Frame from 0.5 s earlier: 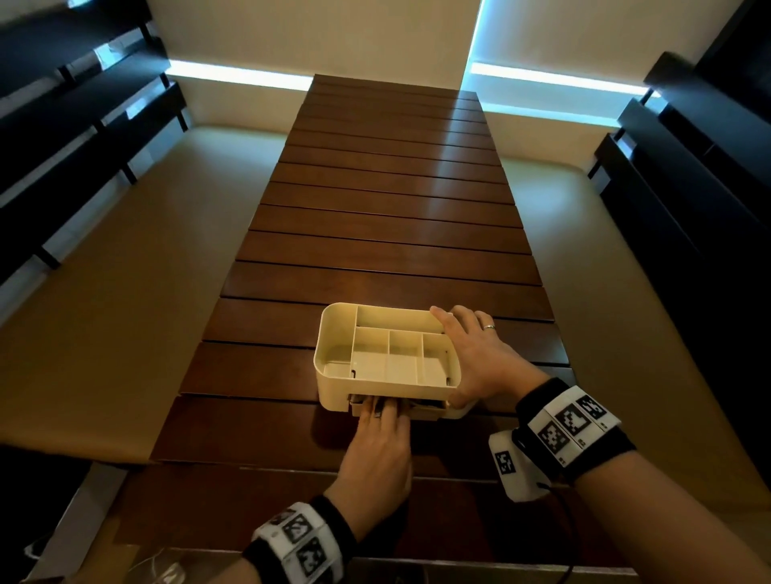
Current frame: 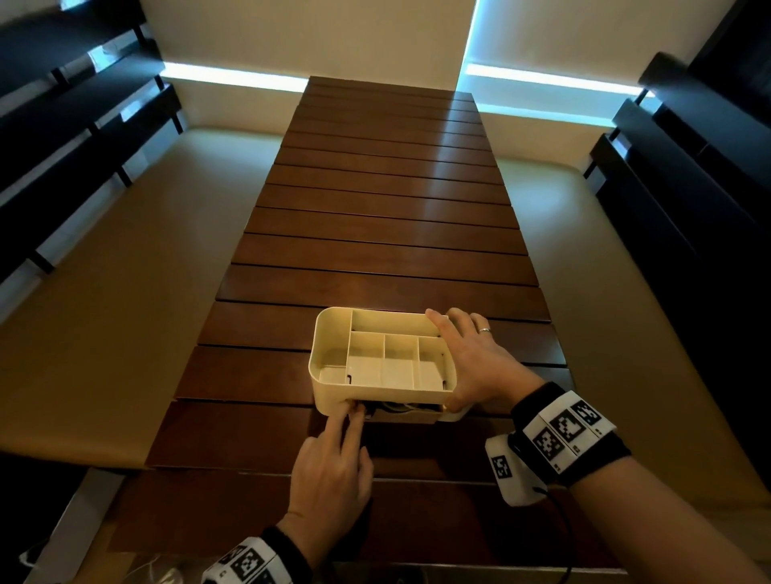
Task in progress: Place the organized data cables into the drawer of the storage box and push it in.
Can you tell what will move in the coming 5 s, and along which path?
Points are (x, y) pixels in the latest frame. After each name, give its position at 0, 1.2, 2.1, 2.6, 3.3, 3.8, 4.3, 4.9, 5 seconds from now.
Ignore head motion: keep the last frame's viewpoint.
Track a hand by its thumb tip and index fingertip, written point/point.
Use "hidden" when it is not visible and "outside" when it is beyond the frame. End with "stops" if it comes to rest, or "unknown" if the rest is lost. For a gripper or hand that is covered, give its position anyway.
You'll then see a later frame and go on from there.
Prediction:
cream storage box: (387, 360) (389, 360) (388, 361) (398, 361) (400, 267) (389, 235) stops
small box drawer: (395, 415) (401, 415) (392, 417) (387, 417) (390, 309) (385, 271) stops
coiled data cables: (398, 407) (398, 406) (393, 410) (389, 410) (392, 300) (387, 263) stops
left hand: (369, 452)/(363, 417) (398, 421)/(376, 376) (364, 435)/(374, 369) (349, 432)/(353, 394) (364, 298)/(372, 282) (360, 270)/(360, 221) (366, 279)/(328, 213) (361, 257)/(335, 216) (362, 254)/(335, 216)
right hand: (443, 408)/(429, 309) (443, 409)/(430, 308) (442, 411)/(425, 309) (423, 458)/(410, 377) (413, 309)/(414, 257) (408, 273)/(407, 220) (412, 282)/(462, 225) (417, 262)/(458, 228) (419, 259)/(458, 228)

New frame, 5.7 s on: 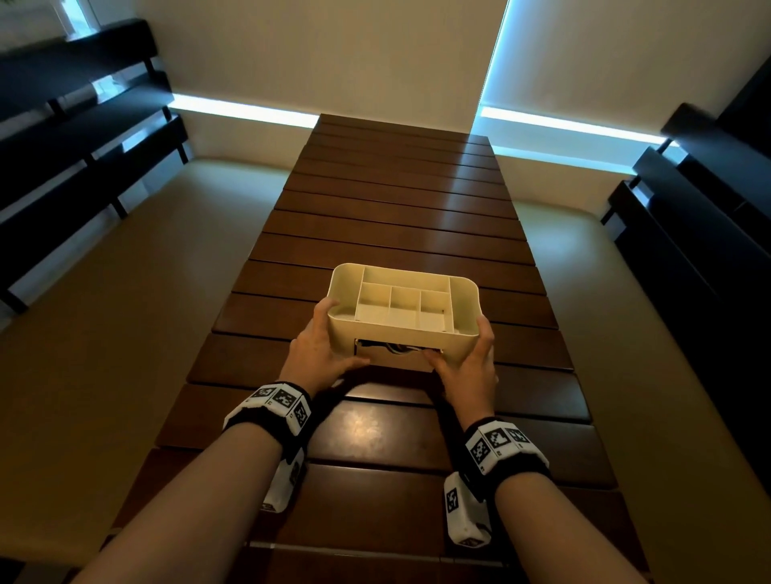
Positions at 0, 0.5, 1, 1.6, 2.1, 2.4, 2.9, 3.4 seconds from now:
cream storage box: (402, 315) (402, 317) (401, 306) (402, 305) stops
small box drawer: (396, 358) (397, 360) (396, 346) (397, 344) stops
coiled data cables: (398, 348) (397, 350) (397, 335) stops
left hand: (370, 355)/(337, 301) (368, 353)/(335, 307) (371, 340)/(333, 306) (355, 343)/(337, 322) (355, 336)/(338, 312) (354, 356)/(315, 307) (351, 339)/(316, 276) (350, 329)/(345, 292)
right hand: (424, 351)/(480, 315) (432, 361)/(469, 325) (430, 350)/(464, 325) (432, 348)/(462, 330) (432, 346)/(460, 330) (426, 358)/(465, 342) (434, 327)/(446, 291) (436, 322)/(440, 323)

